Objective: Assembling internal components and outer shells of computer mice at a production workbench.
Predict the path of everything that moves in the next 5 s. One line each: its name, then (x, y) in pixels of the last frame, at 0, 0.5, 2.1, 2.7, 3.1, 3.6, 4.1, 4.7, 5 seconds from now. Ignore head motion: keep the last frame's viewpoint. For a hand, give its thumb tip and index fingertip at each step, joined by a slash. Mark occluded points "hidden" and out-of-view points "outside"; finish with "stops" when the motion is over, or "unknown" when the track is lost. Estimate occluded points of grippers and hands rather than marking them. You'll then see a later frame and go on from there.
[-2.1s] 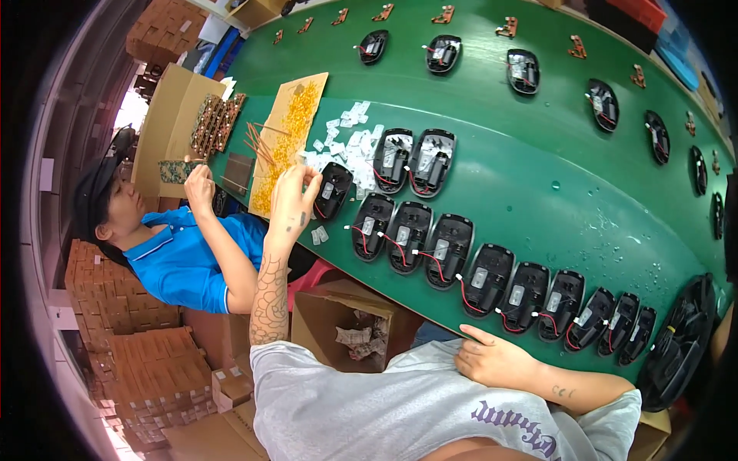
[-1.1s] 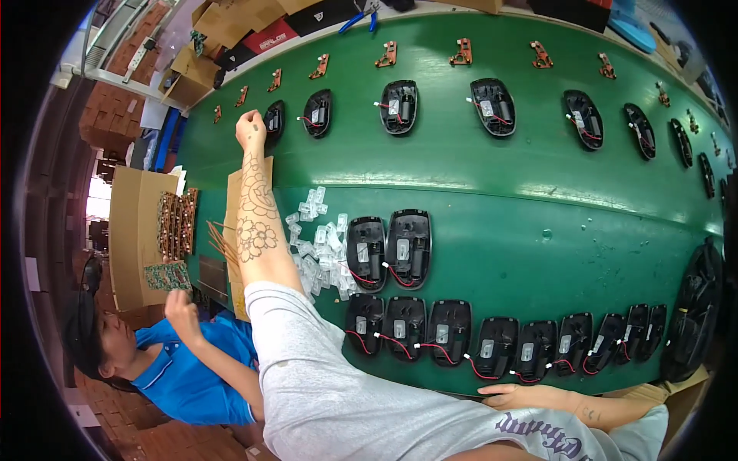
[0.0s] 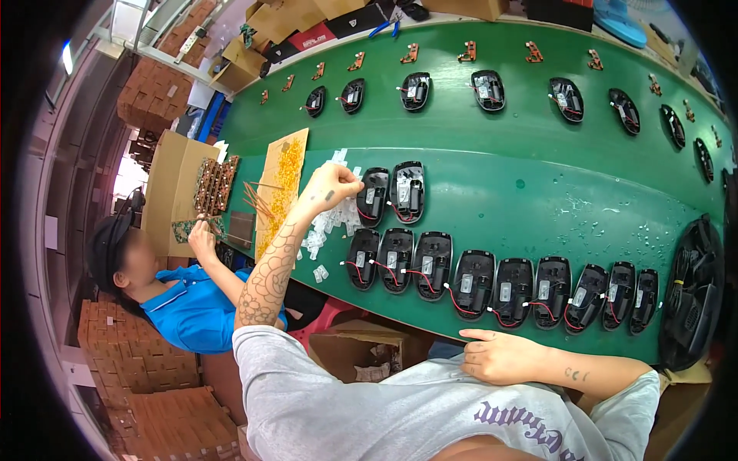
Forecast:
black mouse bottom shell: (372, 196) (294, 125) (292, 106) stops
left hand: (359, 187)/(349, 188) (285, 121)/(276, 126) (251, 108)/(253, 117) (201, 75)/(219, 106) unknown
right hand: (478, 374)/(469, 367) (485, 377)/(472, 371) (463, 366)/(462, 360) (459, 373)/(431, 360) (544, 306)/(507, 289) unknown

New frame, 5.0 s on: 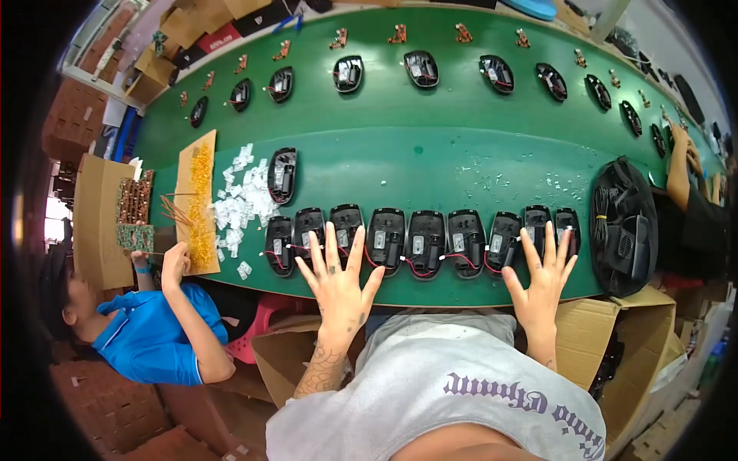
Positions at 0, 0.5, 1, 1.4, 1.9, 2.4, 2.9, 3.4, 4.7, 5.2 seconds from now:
black mouse bottom shell: (279, 245) (279, 245) (279, 245) (279, 245) (279, 245) (285, 236) (353, 254) (550, 267) (586, 184) (586, 184)
black mouse bottom shell: (309, 234) (313, 204) (317, 178) (309, 164) (308, 159) (310, 166) stops
black mouse bottom shell: (347, 230) (350, 201) (353, 175) (343, 164) stops
black mouse bottom shell: (386, 240) (388, 210) (390, 184) (380, 172) (376, 168) stops
black mouse bottom shell: (426, 243) (426, 243) (429, 187) (414, 178) (415, 172) (418, 167) stops
black mouse bottom shell: (466, 242) (466, 242) (467, 190) (455, 180) (453, 175) (458, 167) stops
black mouse bottom shell: (502, 242) (505, 232) (502, 192) (497, 186) (492, 179) (487, 173) (494, 166) stops
black mouse bottom shell: (536, 230) (539, 220) (534, 182) (529, 177) (523, 171) (520, 168) (527, 167) stops
black mouse bottom shell: (566, 232) (570, 221) (567, 189) (564, 182) (560, 174) stops
right hand: (506, 272)/(527, 233) (505, 266)/(524, 223) (503, 219)/(520, 181) unknown

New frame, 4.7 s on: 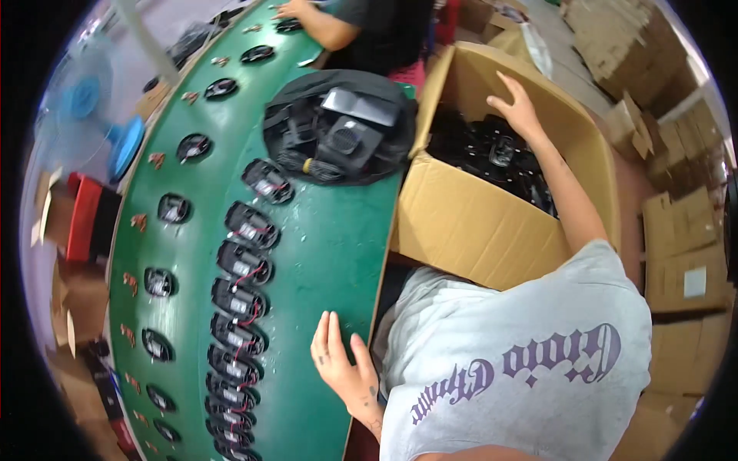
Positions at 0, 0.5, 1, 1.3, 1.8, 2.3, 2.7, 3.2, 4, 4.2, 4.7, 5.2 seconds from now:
black mouse bottom shell: hidden hidden hidden hidden hidden hidden hidden (464, 146) (306, 405) (301, 450) (295, 458) (284, 460)
black mouse bottom shell: hidden hidden hidden hidden hidden hidden hidden (471, 148) (318, 369) (309, 367) (305, 423) (285, 438)
left hand: (354, 337)/(335, 315) (350, 342)/(338, 321) (345, 338)/(335, 319) (347, 340)/(336, 320) (350, 340)/(340, 319) (351, 339)/(342, 319) (351, 336)/(340, 316) (355, 335)/(345, 316) (307, 412)/(290, 410) (296, 453)/(282, 459) (307, 453)/(286, 457) (312, 439)/(287, 439)
right hand: (492, 99)/(503, 79) (497, 153)/(505, 116) (488, 153)/(483, 115) (480, 149)/(468, 118) (467, 149)/(465, 131) (435, 145)/(449, 122) (437, 156)/(442, 140) (466, 137)/(455, 137) (347, 378)/(297, 359) (325, 361)/(285, 351) (361, 415)/(310, 408) (345, 419)/(300, 416)

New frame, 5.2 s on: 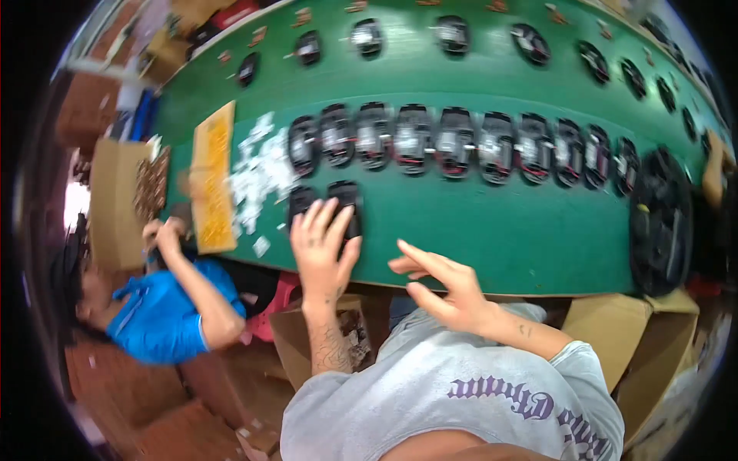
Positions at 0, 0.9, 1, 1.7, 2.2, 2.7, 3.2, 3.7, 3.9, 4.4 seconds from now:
black mouse bottom shell: hidden hidden hidden hidden hidden (657, 349) (535, 282) (442, 241) (383, 218) (372, 220)
black mouse bottom shell: hidden hidden hidden hidden hidden (690, 343) (620, 261) (520, 220) (512, 234) (508, 235)
black mouse bottom shell: hidden hidden hidden hidden hidden hidden (582, 257) (554, 244) (544, 240) (540, 236)
black mouse bottom shell: hidden hidden hidden hidden hidden hidden (635, 256) (561, 212) stops
left hand: (351, 241)/(344, 212) (417, 305)/(411, 264) (425, 306)/(418, 264) (405, 290)/(418, 274) (416, 285)/(431, 277) (414, 277)/(424, 272) (518, 301)/(524, 250) (441, 239)/(429, 209) (384, 210)/(363, 181) (354, 206)/(364, 165)
right hand: (419, 285)/(414, 235) (592, 315)/(605, 301) (586, 314)/(602, 299) (594, 323)/(606, 316) (618, 315)/(633, 303) (676, 353)/(682, 348) (594, 285)/(635, 247) (526, 252)/(569, 214) (536, 246)/(576, 217) (539, 244)/(574, 216)

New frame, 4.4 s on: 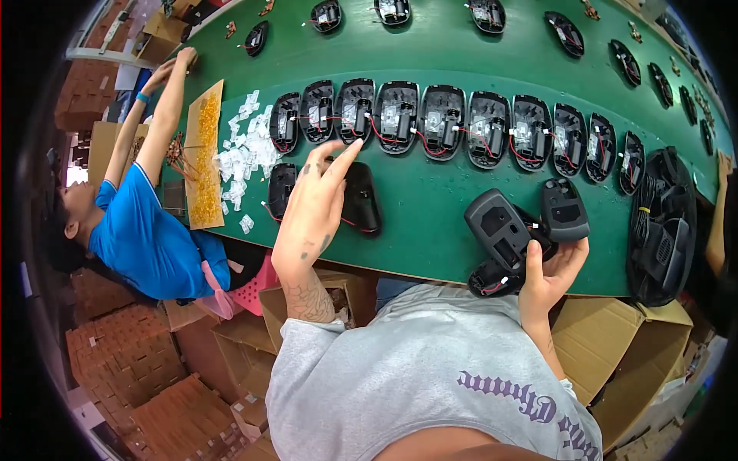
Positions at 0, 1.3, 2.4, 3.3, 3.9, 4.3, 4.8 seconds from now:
black mouse bottom shell: (498, 228) (424, 192) (424, 192) (424, 192) (424, 192) (419, 199) (397, 194)
black mouse bottom shell: (533, 234) (494, 241) (494, 241) (494, 241) (494, 241) (463, 242) (441, 240)
black mouse bottom shell: (564, 210) (583, 231) (538, 217) (561, 212) (525, 213) (501, 203) (479, 202)
black mouse bottom shell: (494, 278) hidden hidden (459, 250) (434, 253) (397, 254) (405, 267)
left hand: (341, 184)/(353, 142) (433, 228)/(452, 212) (448, 272)/(459, 258) (440, 253)/(467, 220) (418, 257)/(438, 231) (396, 241)/(372, 222) (400, 246)/(383, 233)
right hand: (532, 242)/(573, 217) (564, 260)/(597, 247) (545, 268)/(533, 251) (576, 241)/(570, 233) (544, 237)/(536, 239) (478, 272)/(482, 244) (459, 279)/(458, 229)

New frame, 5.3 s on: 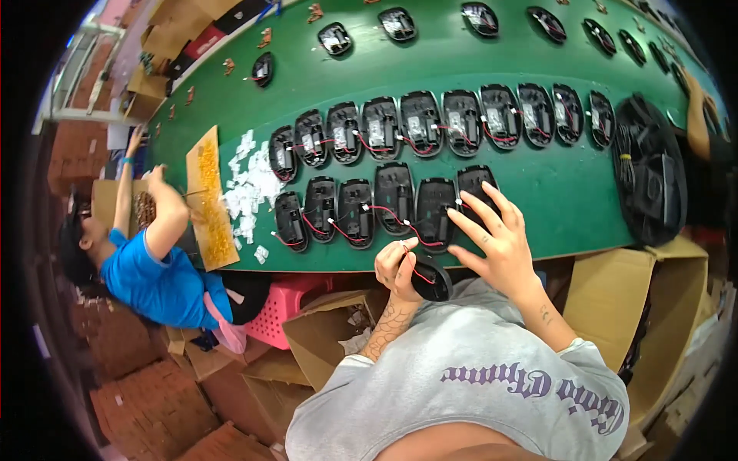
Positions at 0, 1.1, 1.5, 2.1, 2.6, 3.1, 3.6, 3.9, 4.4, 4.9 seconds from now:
black mouse bottom shell: (435, 214) (479, 197) stops
black mouse bottom shell: (476, 192) (521, 195) stops
black mouse bottom shell: (430, 279) (435, 194) (442, 200) stops
black mouse bottom shell: hidden hidden hidden hidden (628, 280) (674, 292) (605, 196) (602, 185) (553, 195) (557, 190)
left hand: (424, 252)/(408, 244) (476, 243)/(495, 215) (472, 231)/(491, 209) (498, 267)/(521, 254) (494, 265)/(512, 252) (490, 265)/(510, 258) (499, 300)/(527, 297) (499, 286)/(526, 281) (487, 268)/(506, 267) (544, 271)/(569, 263)
right hand: (459, 252)/(456, 211) (541, 239)/(547, 213) (539, 238)/(542, 215) (634, 287)/(646, 296) (632, 266)/(633, 262) (662, 300)/(676, 280) (605, 223)/(603, 199) (600, 209)/(597, 191) (563, 223)/(570, 229) (680, 281)/(675, 289)

